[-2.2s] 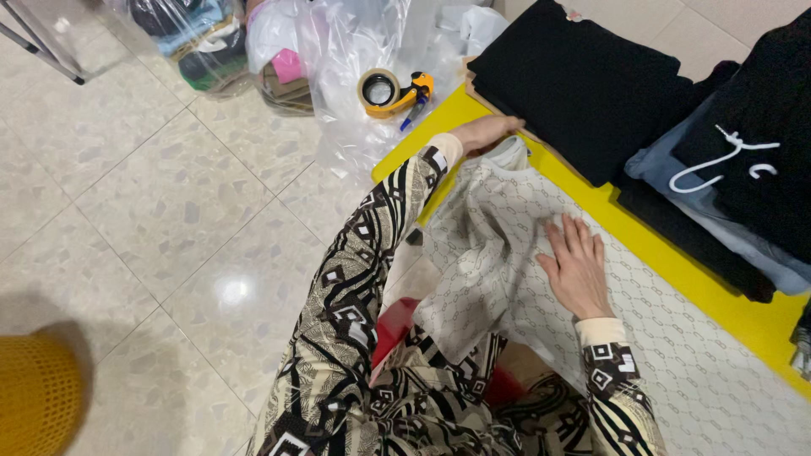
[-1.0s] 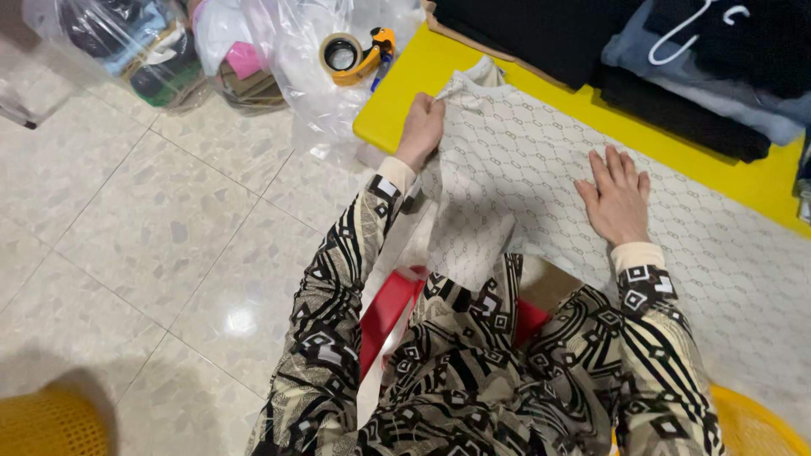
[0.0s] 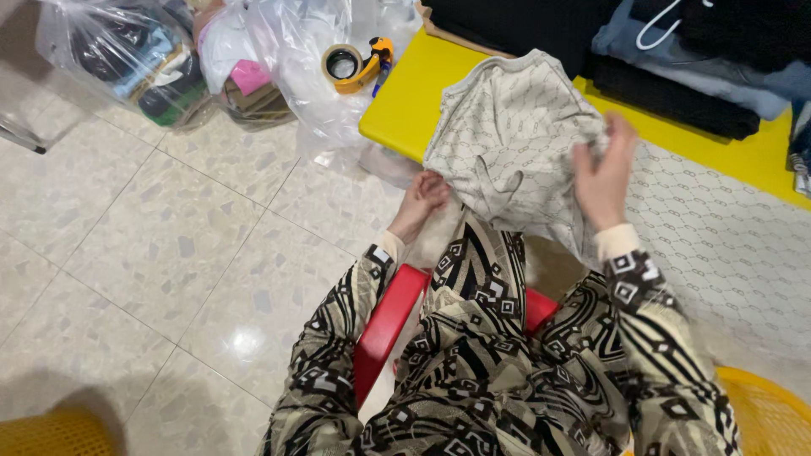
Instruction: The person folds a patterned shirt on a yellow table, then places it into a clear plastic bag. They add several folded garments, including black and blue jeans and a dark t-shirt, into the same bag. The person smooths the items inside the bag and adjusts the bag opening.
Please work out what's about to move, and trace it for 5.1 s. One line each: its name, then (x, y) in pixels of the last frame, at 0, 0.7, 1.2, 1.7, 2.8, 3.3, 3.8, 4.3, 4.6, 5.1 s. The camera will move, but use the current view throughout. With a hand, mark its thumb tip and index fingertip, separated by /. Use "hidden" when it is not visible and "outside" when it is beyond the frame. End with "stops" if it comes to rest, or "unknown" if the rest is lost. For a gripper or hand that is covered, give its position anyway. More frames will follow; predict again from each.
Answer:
light grey patterned T-shirt: (640, 200) (637, 211) (636, 213) (647, 223) (634, 219) (633, 212) (634, 203) (628, 205) (641, 198) (622, 224)
left hand: (440, 191)/(435, 176) (450, 166)/(447, 161) (482, 252)/(489, 239) (447, 267)/(455, 253) (428, 204)/(434, 217) (435, 225)/(427, 223) (440, 79)/(441, 59) (427, 139)/(413, 147) (462, 116)/(462, 106) (535, 82)/(544, 71)
right hand: (576, 148)/(605, 114) (499, 248)/(501, 234) (503, 260)/(515, 239) (535, 274)/(532, 261) (525, 257)/(528, 251) (515, 255)/(507, 246) (502, 270)/(513, 244) (466, 278)/(467, 259) (534, 219)/(537, 220) (612, 180)/(619, 170)

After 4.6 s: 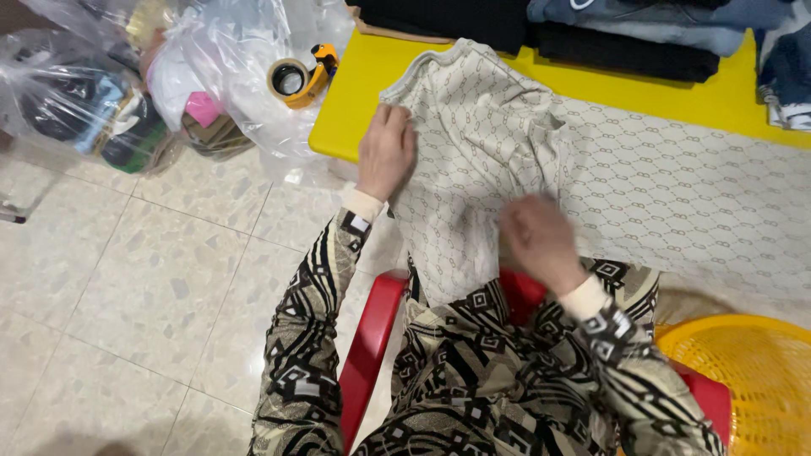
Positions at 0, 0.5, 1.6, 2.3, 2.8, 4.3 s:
light grey patterned T-shirt: (602, 180) (590, 208) (590, 175) (604, 178) (591, 178) (580, 174)
left hand: (408, 127)/(406, 117) (477, 78)/(483, 64) (419, 243)/(417, 222) (388, 131)/(396, 131) (402, 171)/(387, 167) (411, 75)/(409, 67)
right hand: (501, 218)/(505, 218) (573, 163)/(579, 152) (500, 252)/(485, 227) (500, 260)/(487, 242) (492, 282)/(496, 279) (514, 155)/(515, 115)

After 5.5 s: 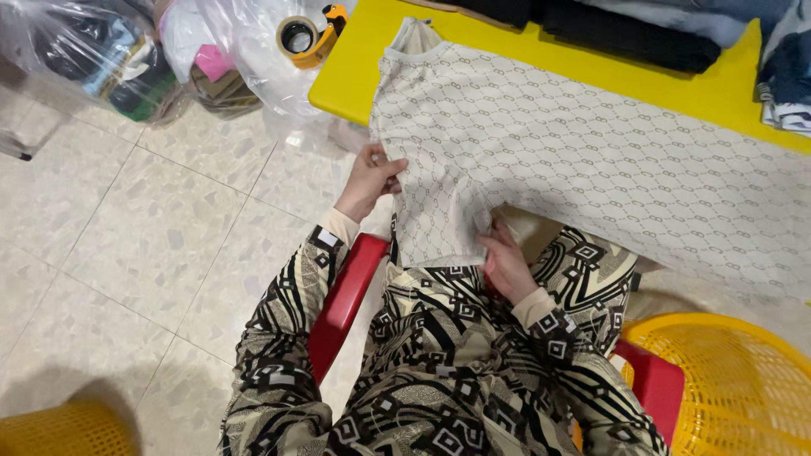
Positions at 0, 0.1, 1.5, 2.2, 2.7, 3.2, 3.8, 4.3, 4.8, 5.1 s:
light grey patterned T-shirt: (593, 158) (586, 157) (571, 153) (571, 166) (585, 176) (597, 179) (589, 176) stops
left hand: (404, 160)/(388, 151) (408, 174)/(404, 174) (380, 40)/(359, 45) (324, 149)/(326, 156) (382, 205)/(403, 220) (413, 226)/(430, 230) (396, 180)/(405, 176) (387, 178)/(372, 168) (403, 256)/(435, 232) (417, 254)/(434, 232)
right hand: (483, 243)/(497, 219) (477, 240)/(484, 224) (678, 122)/(692, 102) (572, 211)/(579, 209) (404, 254)/(420, 211) (434, 226)/(430, 211) (527, 170)/(536, 142) (496, 241)/(503, 235) (493, 256)/(498, 236) (451, 286)/(461, 244)

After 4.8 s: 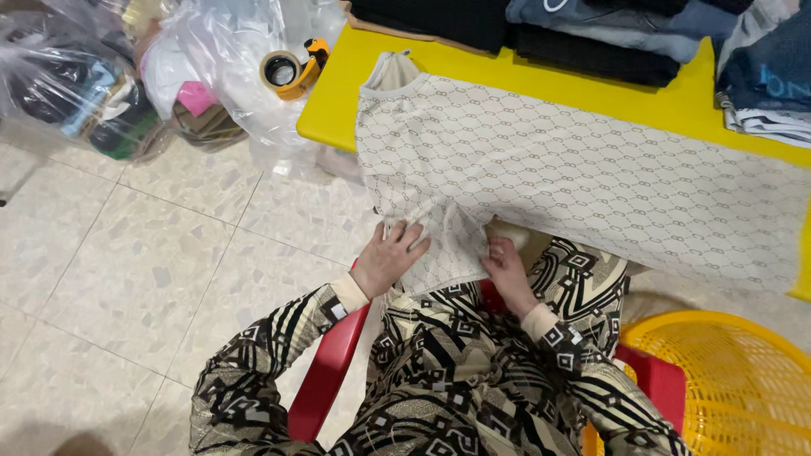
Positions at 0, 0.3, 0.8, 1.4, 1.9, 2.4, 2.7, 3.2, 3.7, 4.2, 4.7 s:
light grey patterned T-shirt: (570, 175) (571, 178) (567, 171) (560, 163) (555, 167) (558, 170) (560, 168) (557, 169) (563, 172) (575, 161) (548, 181)
left hand: (397, 261)/(427, 236) (410, 258)/(426, 236) (412, 214)/(418, 203) (409, 127)/(398, 125) (417, 130)/(403, 127) (407, 113)/(394, 102) (403, 111)/(355, 71) (412, 114)/(397, 114) (407, 128)/(392, 129) (446, 122)/(435, 101) (463, 103)/(442, 80)
right hand: (484, 260)/(488, 241) (444, 287)/(452, 245) (484, 242)/(484, 226) (491, 144)/(501, 135) (476, 153)/(485, 149) (475, 129)/(487, 122) (464, 132)/(467, 115) (451, 127)/(462, 100) (463, 129)/(477, 105) (531, 146)/(535, 119) (759, 181)/(771, 170)

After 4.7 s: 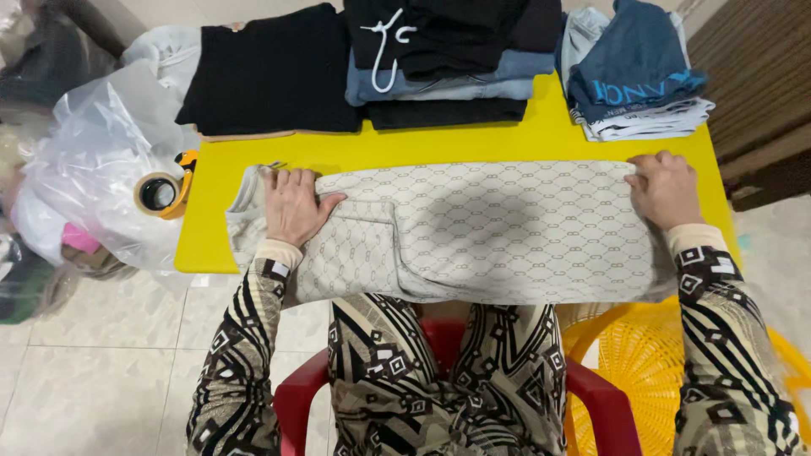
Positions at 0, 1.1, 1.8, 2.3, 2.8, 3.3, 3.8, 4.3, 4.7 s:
light grey patterned T-shirt: (456, 231) (455, 236) (437, 226) (446, 240) (448, 228) (450, 222) (450, 224) (448, 224) (456, 233)
left hand: (342, 196)/(314, 179) (398, 261)/(383, 245) (303, 203)/(289, 195) (276, 247)/(266, 254) (274, 199)/(269, 187) (252, 161)/(251, 155) (317, 219)/(305, 182) (251, 224)/(202, 208) (277, 262)/(249, 247)
right hand: (630, 179)/(635, 167) (513, 333)/(499, 305) (411, 292)/(412, 273) (371, 245)/(383, 226) (349, 255)/(349, 212) (356, 261)/(355, 220) (358, 260)/(356, 221) (342, 249)/(345, 214) (347, 250)/(350, 218)

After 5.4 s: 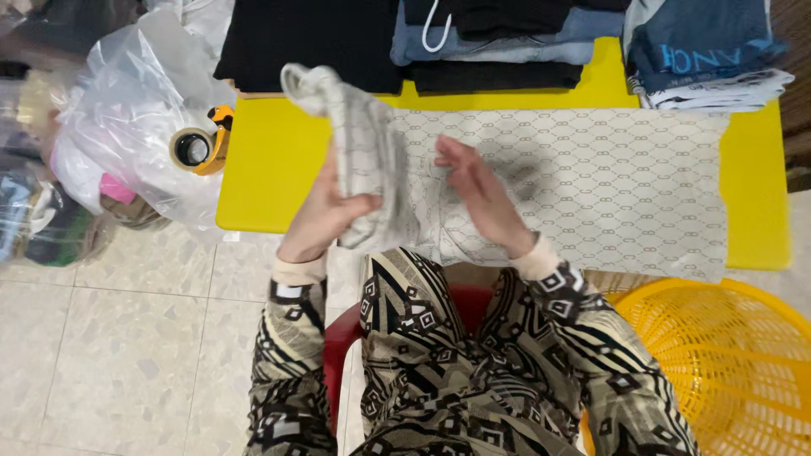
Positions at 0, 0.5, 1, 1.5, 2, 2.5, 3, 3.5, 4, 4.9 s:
light grey patterned T-shirt: (520, 187) (564, 188) (573, 183) (567, 184) (575, 185) (572, 196) stops
left hand: (377, 206)/(354, 126) (490, 207)/(502, 194) (448, 108)/(437, 98) (436, 104)/(429, 98) (532, 171)/(544, 143) (528, 156)/(527, 143) (481, 129)/(480, 104) (442, 130)/(446, 117) (454, 175)/(469, 158) (541, 147)/(555, 130)
right hand: (457, 174)/(444, 144) (535, 200)/(561, 158) (527, 148)/(541, 133) (546, 126)/(561, 127) (555, 179)/(569, 181) (566, 185)/(574, 186) (519, 191)/(546, 154) (523, 194)/(550, 155) (551, 154)/(556, 146) (566, 163)/(568, 155)

